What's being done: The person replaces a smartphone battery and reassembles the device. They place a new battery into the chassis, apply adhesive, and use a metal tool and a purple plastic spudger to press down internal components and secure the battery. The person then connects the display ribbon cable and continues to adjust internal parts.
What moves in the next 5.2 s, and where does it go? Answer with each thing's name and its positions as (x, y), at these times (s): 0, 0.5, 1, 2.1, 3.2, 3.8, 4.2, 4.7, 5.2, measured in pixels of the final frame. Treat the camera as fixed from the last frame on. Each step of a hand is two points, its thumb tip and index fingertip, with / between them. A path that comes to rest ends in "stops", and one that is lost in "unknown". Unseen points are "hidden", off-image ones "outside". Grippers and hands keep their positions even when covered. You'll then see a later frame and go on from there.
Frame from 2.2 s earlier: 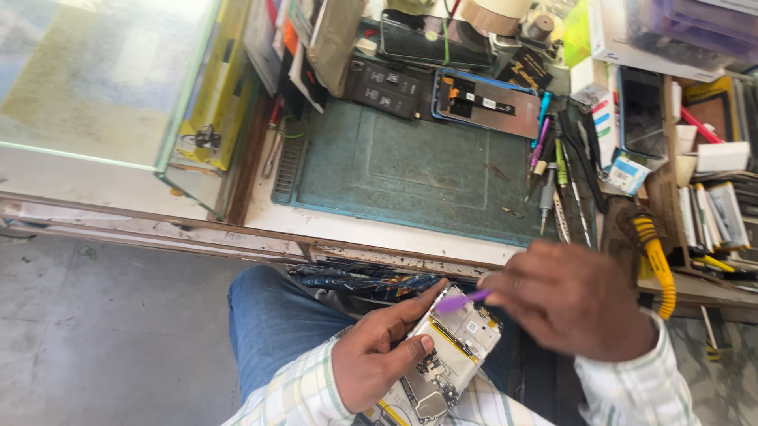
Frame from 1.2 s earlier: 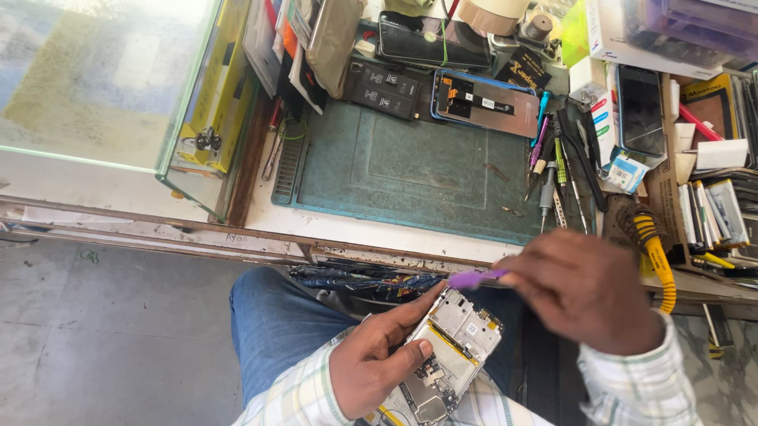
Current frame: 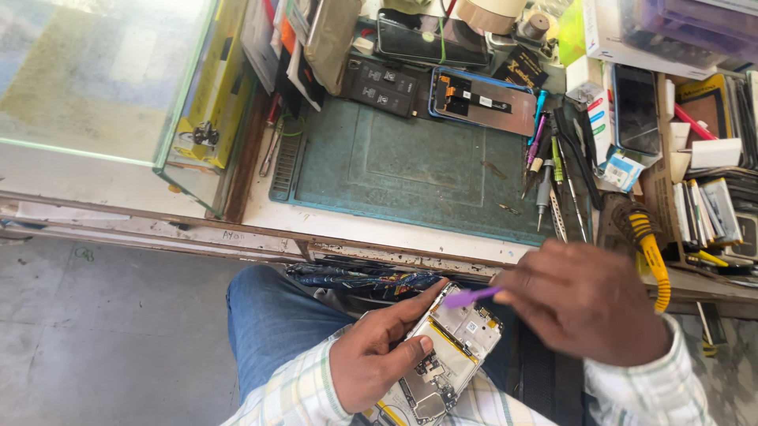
purple cleaning brush: (488, 292) (487, 315) (512, 333) (521, 323) (530, 290) (525, 295) (512, 307) (513, 290) (471, 303)
right hand: (502, 300)/(501, 281) (500, 320)/(501, 304) (530, 338)/(529, 318) (534, 328)/(534, 310) (537, 294)/(536, 277) (532, 297)/(532, 279) (528, 306)/(529, 291) (527, 294)/(522, 274) (486, 304)/(488, 288)

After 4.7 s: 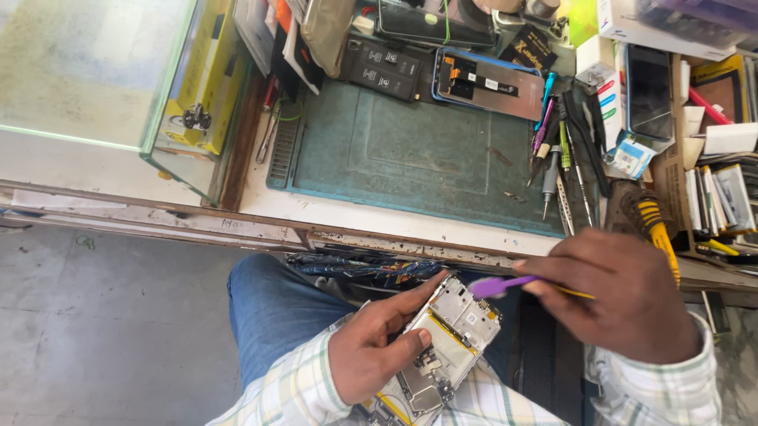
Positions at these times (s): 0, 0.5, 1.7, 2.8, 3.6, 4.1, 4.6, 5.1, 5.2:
purple cleaning brush: (516, 282) (472, 296) (488, 282) (474, 297) (481, 278) (573, 197) (611, 120) (618, 153) (618, 153)
open smartphone chassis with battery: (437, 353) (439, 354) (440, 349) (437, 352) (435, 353) (428, 341) (412, 328) (408, 315) (408, 312)
phone motherboard with metal shields: (424, 380) (424, 381) (423, 376) (422, 381) (421, 380) (415, 367) (406, 352) (404, 329) (405, 326)
left hand: (426, 338)/(447, 278) (428, 338)/(447, 279) (424, 337)/(448, 279) (428, 339)/(449, 279) (424, 340)/(445, 281) (416, 325)/(431, 268) (402, 312)/(411, 253) (385, 291)/(398, 239) (377, 287)/(394, 237)
right hand: (530, 286)/(526, 265) (488, 296)/(491, 280) (496, 289)/(500, 271) (489, 298)/(494, 279) (486, 289)/(494, 275) (563, 211)/(570, 198) (608, 141)/(610, 121) (519, 228)/(519, 204) (483, 283)/(491, 250)

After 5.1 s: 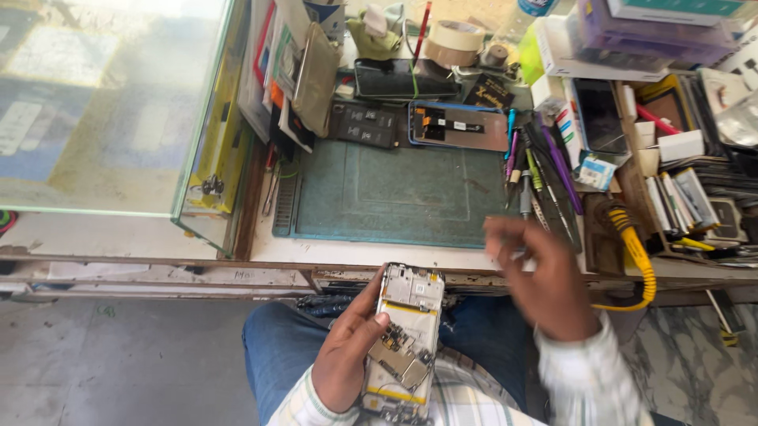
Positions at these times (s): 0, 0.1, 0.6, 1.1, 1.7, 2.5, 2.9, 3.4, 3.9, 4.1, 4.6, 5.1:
open smartphone chassis with battery: (404, 342) (403, 339) (410, 344) (405, 349) (407, 353) (406, 357) (405, 354) (411, 355) stops
phone motherboard with metal shields: (402, 355) (402, 352) (412, 359) (410, 365) (427, 332) (414, 304) (425, 299) (420, 299) (419, 305) stops
left hand: (380, 320)/(388, 273) (371, 317)/(384, 271) (378, 335)/(379, 281) (382, 350)/(372, 289) (372, 335)/(380, 290) (392, 348)/(379, 289) (390, 344)/(386, 293) (397, 341)/(406, 303) (397, 337)/(413, 315) (398, 336)/(414, 315) (395, 334)/(414, 316) (398, 321)/(417, 326)
right hand: (492, 250)/(489, 228) (466, 303)/(470, 272) (431, 385)/(430, 324) (434, 380)/(430, 345) (465, 346)/(460, 323) (452, 316)/(450, 293) (460, 307)/(456, 283) (456, 307)/(451, 285) (458, 312)/(452, 289) (457, 311)/(451, 288) (455, 315)/(453, 293) (448, 318)/(445, 284)

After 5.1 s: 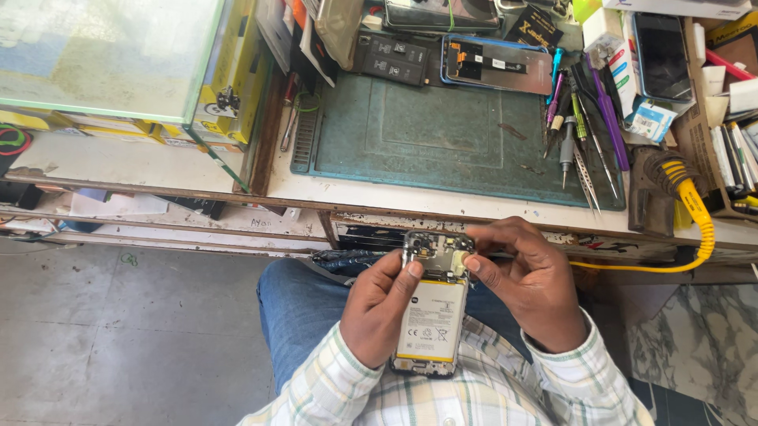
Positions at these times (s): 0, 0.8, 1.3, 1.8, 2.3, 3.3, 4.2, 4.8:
open smartphone chassis with battery: (431, 304) (405, 267) (411, 280) (402, 265) (391, 255) stops
phone motherboard with metal shields: (438, 253) (400, 220) (416, 240) (399, 222) (378, 208) (357, 212) stops
left hand: (419, 265)/(438, 273) (378, 243)/(402, 235) (387, 254)/(411, 240) (372, 243)/(394, 233) (358, 236)/(380, 223) (346, 246)/(361, 223) (344, 246)/(363, 225) (350, 247)/(369, 226)
right hand: (471, 265)/(470, 231) (472, 340)/(466, 273) (459, 326)/(465, 257) (446, 327)/(449, 279) (445, 332)/(446, 298) (446, 306)/(450, 279) (443, 304)/(456, 280) (442, 299)/(455, 277)

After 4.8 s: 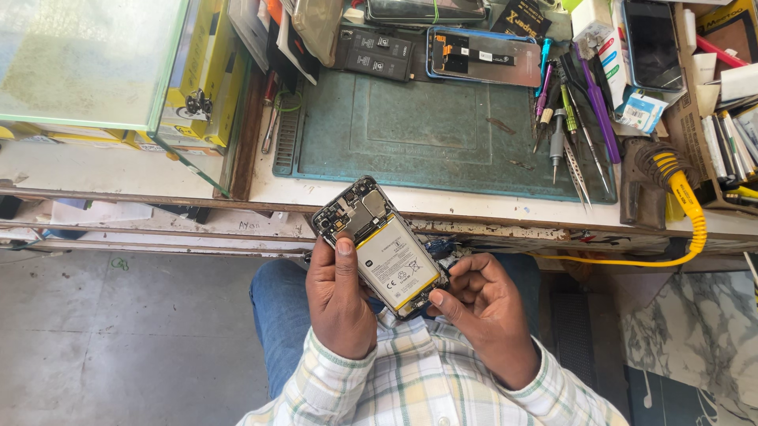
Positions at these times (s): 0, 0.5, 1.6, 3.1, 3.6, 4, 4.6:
open smartphone chassis with battery: (381, 250) (400, 278) (431, 307) (432, 313) stops
phone motherboard with metal shields: (353, 212) (384, 229) (437, 257) (438, 261) stops
left hand: (343, 246)/(361, 224) (366, 253)/(389, 244) (402, 267)/(437, 261) (415, 271)/(439, 280) (414, 273)/(440, 268) (421, 271)/(435, 269) (422, 273)/(434, 274)
right hand: (438, 297)/(451, 274) (452, 305)/(463, 298) (480, 254)/(471, 239) (472, 256)/(469, 245) (470, 254)/(462, 240) (475, 258)/(458, 241) (464, 266)/(457, 250)

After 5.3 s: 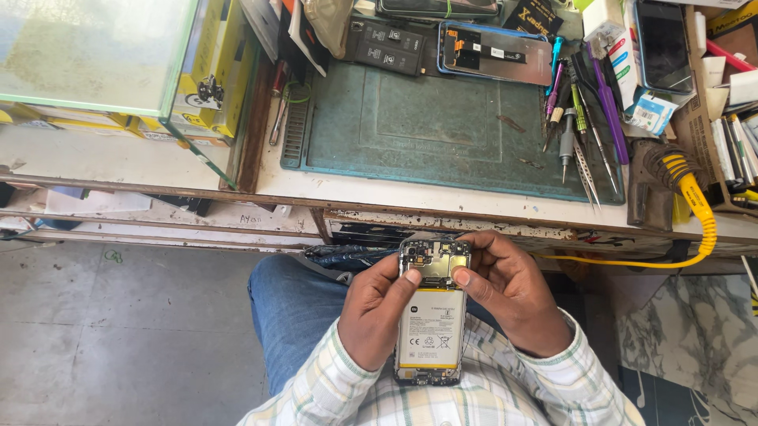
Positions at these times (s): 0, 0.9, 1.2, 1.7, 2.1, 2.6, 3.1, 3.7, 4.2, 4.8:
open smartphone chassis with battery: (431, 312) (425, 296) (419, 293) (420, 296) (417, 285) (411, 277) (415, 279) (419, 282) (413, 274) (408, 273)
phone motherboard with metal shields: (435, 262) (422, 245) (413, 243) (414, 245) (405, 236) (395, 230) (401, 232) (400, 235) (389, 229) (382, 228)
left hand: (417, 273)/(438, 274) (409, 261)/(426, 261) (402, 258)/(419, 260) (403, 261)/(419, 264) (396, 254)/(413, 254) (387, 250)/(404, 248) (394, 254)/(409, 255) (391, 253)/(410, 264) (384, 250)/(404, 258) (376, 248)/(399, 251)
right hand: (462, 277)/(454, 249) (464, 281)/(448, 258) (463, 282)/(444, 268) (455, 293)/(440, 272) (456, 290)/(440, 267) (454, 291)/(438, 266) (443, 298)/(430, 275) (447, 295)/(431, 275) (448, 294)/(434, 269) (449, 293)/(433, 267)

